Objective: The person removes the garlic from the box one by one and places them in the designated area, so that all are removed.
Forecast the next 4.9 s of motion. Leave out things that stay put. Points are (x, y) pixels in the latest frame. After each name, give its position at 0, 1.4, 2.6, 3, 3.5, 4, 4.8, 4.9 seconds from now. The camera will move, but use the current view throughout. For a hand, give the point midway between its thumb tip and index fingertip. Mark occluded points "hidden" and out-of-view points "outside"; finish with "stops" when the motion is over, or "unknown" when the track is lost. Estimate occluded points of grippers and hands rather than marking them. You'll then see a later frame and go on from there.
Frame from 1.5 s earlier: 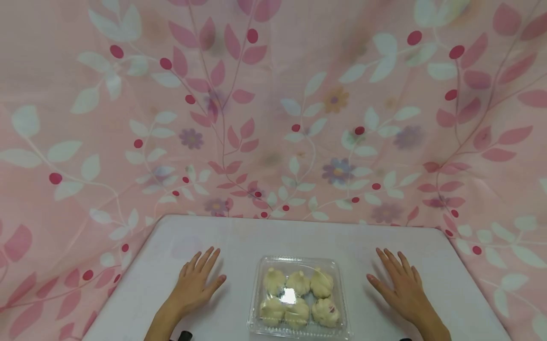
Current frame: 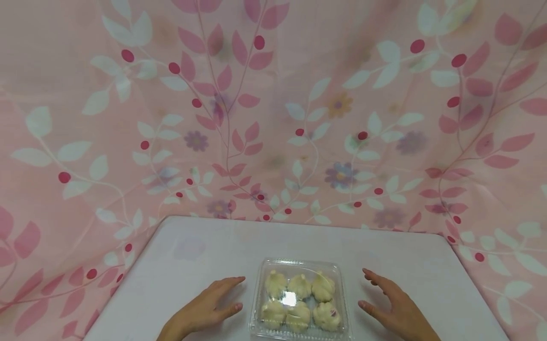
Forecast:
left hand: (239, 294) (245, 314) (247, 325) (247, 323) (247, 323) (247, 318) stops
right hand: (362, 289) (352, 312) (352, 330) (353, 330) (352, 330) (350, 327) stops

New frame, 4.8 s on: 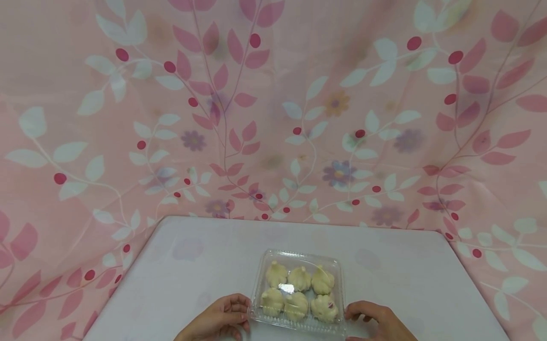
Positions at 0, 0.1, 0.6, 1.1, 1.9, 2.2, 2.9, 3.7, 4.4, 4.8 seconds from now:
garlic bulb with purple mark: (324, 308) (324, 308) (324, 304) (324, 301) (325, 299) (324, 298) (324, 298) (324, 296) (325, 293) (324, 298)
right hand: (346, 324) (347, 324) (347, 328) (345, 326) (343, 320) (344, 321) (342, 321) (343, 315) (347, 311) (350, 307)

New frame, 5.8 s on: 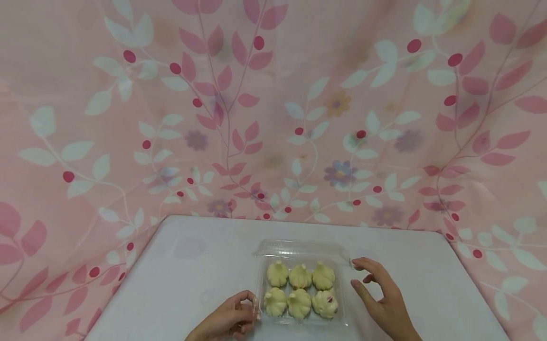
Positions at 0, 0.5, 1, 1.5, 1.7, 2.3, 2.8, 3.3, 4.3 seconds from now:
right hand: (352, 274) (350, 256) (345, 251) (341, 255) (339, 261) (341, 265) (343, 266) (339, 278) (329, 303)

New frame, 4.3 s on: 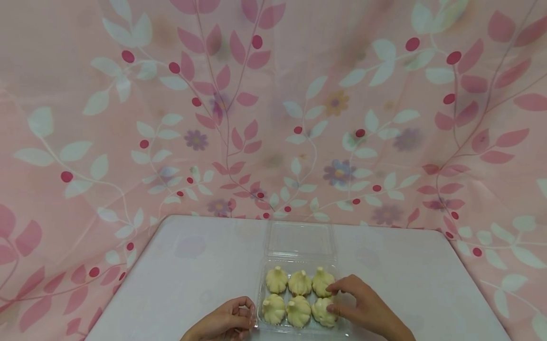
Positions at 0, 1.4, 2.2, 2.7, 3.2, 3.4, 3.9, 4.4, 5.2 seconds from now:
right hand: (328, 302) (326, 321) (326, 320) (327, 319) (324, 313) (324, 312) (324, 307) (325, 309) (327, 311)

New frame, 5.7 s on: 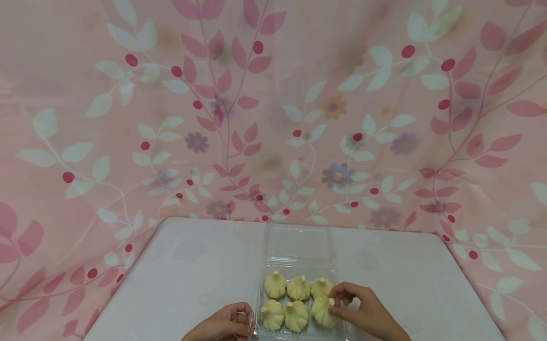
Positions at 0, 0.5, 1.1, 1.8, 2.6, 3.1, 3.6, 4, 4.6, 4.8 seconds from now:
garlic bulb with purple mark: (325, 312) (334, 297) (346, 286) (357, 282) (365, 286) stops
right hand: (331, 305) (345, 293) (357, 282) (365, 277) (368, 277) (366, 276) (365, 276) (365, 275) (358, 277) (353, 279)

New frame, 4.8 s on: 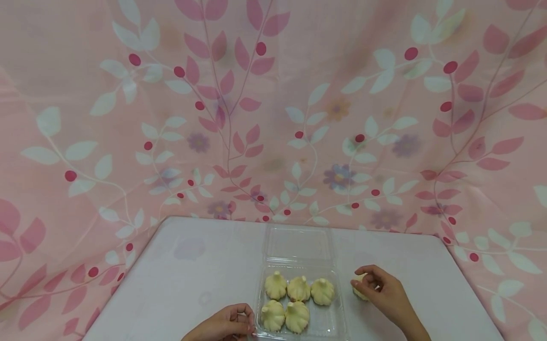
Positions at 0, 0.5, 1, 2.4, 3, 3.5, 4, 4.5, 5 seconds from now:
right hand: (354, 280) (344, 285) (334, 289) (316, 297) (307, 302) (301, 305) (296, 309) (292, 311) (290, 312)

